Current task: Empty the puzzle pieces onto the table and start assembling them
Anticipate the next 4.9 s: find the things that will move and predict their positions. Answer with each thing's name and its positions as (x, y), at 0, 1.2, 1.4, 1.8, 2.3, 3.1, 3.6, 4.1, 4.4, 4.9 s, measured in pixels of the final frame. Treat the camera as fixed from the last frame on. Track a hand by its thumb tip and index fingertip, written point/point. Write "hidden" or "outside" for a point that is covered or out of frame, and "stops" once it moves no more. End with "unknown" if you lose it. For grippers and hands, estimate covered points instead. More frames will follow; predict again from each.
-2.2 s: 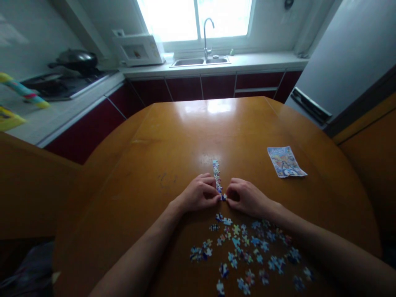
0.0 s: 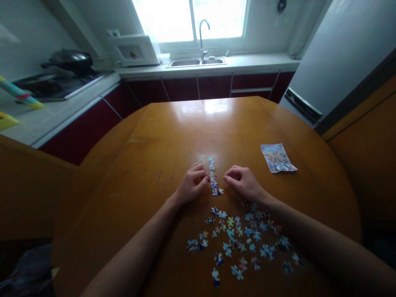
dark blue patterned puzzle piece: (218, 259) (218, 259) (218, 259) (218, 259) (218, 259) (222, 228) (224, 208) (233, 190) (236, 198) (219, 250)
left hand: (209, 177)/(209, 185) (206, 172)/(209, 178) stops
right hand: (226, 177)/(225, 181) (246, 156)/(242, 164) (245, 157)/(242, 164) (246, 156)/(242, 164) (236, 183)/(234, 181) (220, 259)/(221, 262) (226, 209)/(222, 210) (236, 190)/(233, 188) (237, 196)/(236, 196) (225, 247)/(222, 257)

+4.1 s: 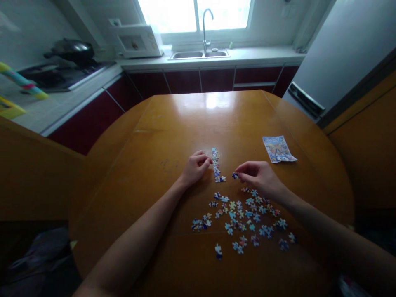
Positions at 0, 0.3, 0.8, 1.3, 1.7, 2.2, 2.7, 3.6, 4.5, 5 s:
dark blue patterned puzzle piece: (235, 176) (238, 182) (221, 228) (220, 229) stops
white and navy puzzle piece: (218, 252) (218, 252) (218, 252) (218, 252) (223, 224) (228, 190) (228, 167) (222, 175) stops
left hand: (209, 160)/(212, 165) (209, 160)/(212, 165) (210, 160)/(212, 165) (210, 160)/(213, 165) (210, 160)/(213, 165) (210, 160)/(213, 165) (215, 166)/(216, 172) (217, 172)/(208, 181) (218, 172)/(217, 181) (220, 173)/(216, 181)
right hand: (238, 176)/(235, 174) (239, 181)/(237, 181) (227, 226)/(224, 234) (220, 250)/(222, 251) (223, 252)/(225, 256) (230, 192)/(231, 191) (230, 167)/(227, 168) (225, 174)/(222, 178) (230, 173)/(225, 177) (228, 176)/(224, 180)

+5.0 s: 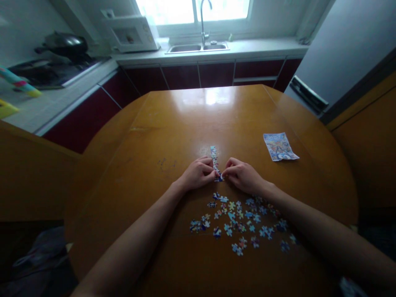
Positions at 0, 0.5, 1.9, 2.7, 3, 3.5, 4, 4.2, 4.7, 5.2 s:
dark blue patterned puzzle piece: (217, 233) (217, 233) (217, 233) (215, 236) (223, 191) (221, 170) stops
left hand: (219, 173)/(214, 181) (218, 173)/(214, 181) (214, 165)/(218, 173) (209, 158)/(213, 165) (210, 159)/(212, 166) (216, 169)/(209, 180) (216, 169)/(208, 180) (216, 169)/(208, 180) (216, 169)/(211, 179) (216, 168)/(212, 177)
right hand: (227, 175)/(223, 180) (227, 175)/(223, 180) (225, 222)/(226, 226) (224, 234)/(222, 240) (227, 194)/(228, 196) (224, 169)/(221, 171) (222, 168)/(220, 171) (222, 168)/(220, 171) (222, 169)/(223, 171) (228, 171)/(224, 174)

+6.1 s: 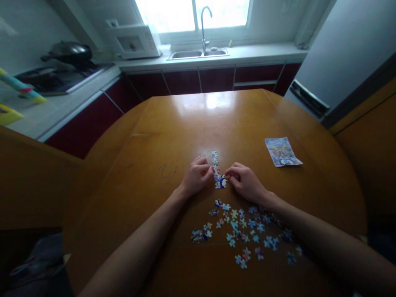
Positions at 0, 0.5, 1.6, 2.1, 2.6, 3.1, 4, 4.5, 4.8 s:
left hand: (213, 167)/(213, 177) (210, 165)/(212, 173) (209, 164)/(212, 172) (209, 164)/(212, 172) (207, 160)/(211, 167) (208, 160)/(211, 168) (206, 160)/(210, 165) (208, 163)/(211, 162) (208, 163)/(211, 163)
right hand: (230, 177)/(225, 179) (229, 178)/(222, 179) (230, 175)/(225, 178) (235, 169)/(229, 171) (229, 178)/(229, 175) (227, 187)/(230, 179) (230, 179)/(232, 183) (230, 183)/(232, 186) (227, 187)/(234, 189)

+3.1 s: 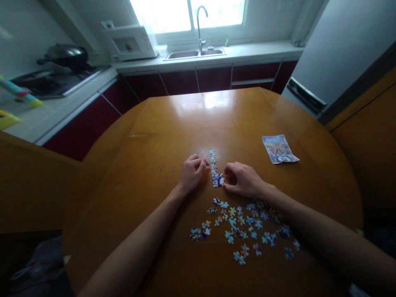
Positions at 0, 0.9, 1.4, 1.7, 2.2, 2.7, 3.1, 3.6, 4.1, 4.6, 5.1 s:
right hand: (225, 185)/(228, 177) (228, 178)/(230, 181) (228, 181)/(230, 185) (225, 186)/(232, 187) (224, 188)/(229, 188) (224, 187)/(228, 188) (224, 186)/(228, 188) (242, 154)/(246, 163) stops

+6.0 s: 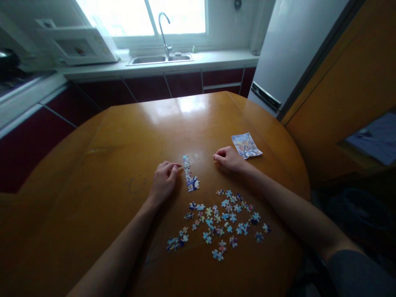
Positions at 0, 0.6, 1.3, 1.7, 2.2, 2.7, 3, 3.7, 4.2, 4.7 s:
right hand: (214, 156)/(216, 162) (245, 184)/(241, 184) (246, 205)/(242, 206) (226, 219)/(218, 219) (209, 212)/(203, 218) (219, 195)/(214, 196) (209, 214)/(206, 215) (205, 221)/(203, 220) (209, 213)/(200, 218) (219, 194)/(211, 191)

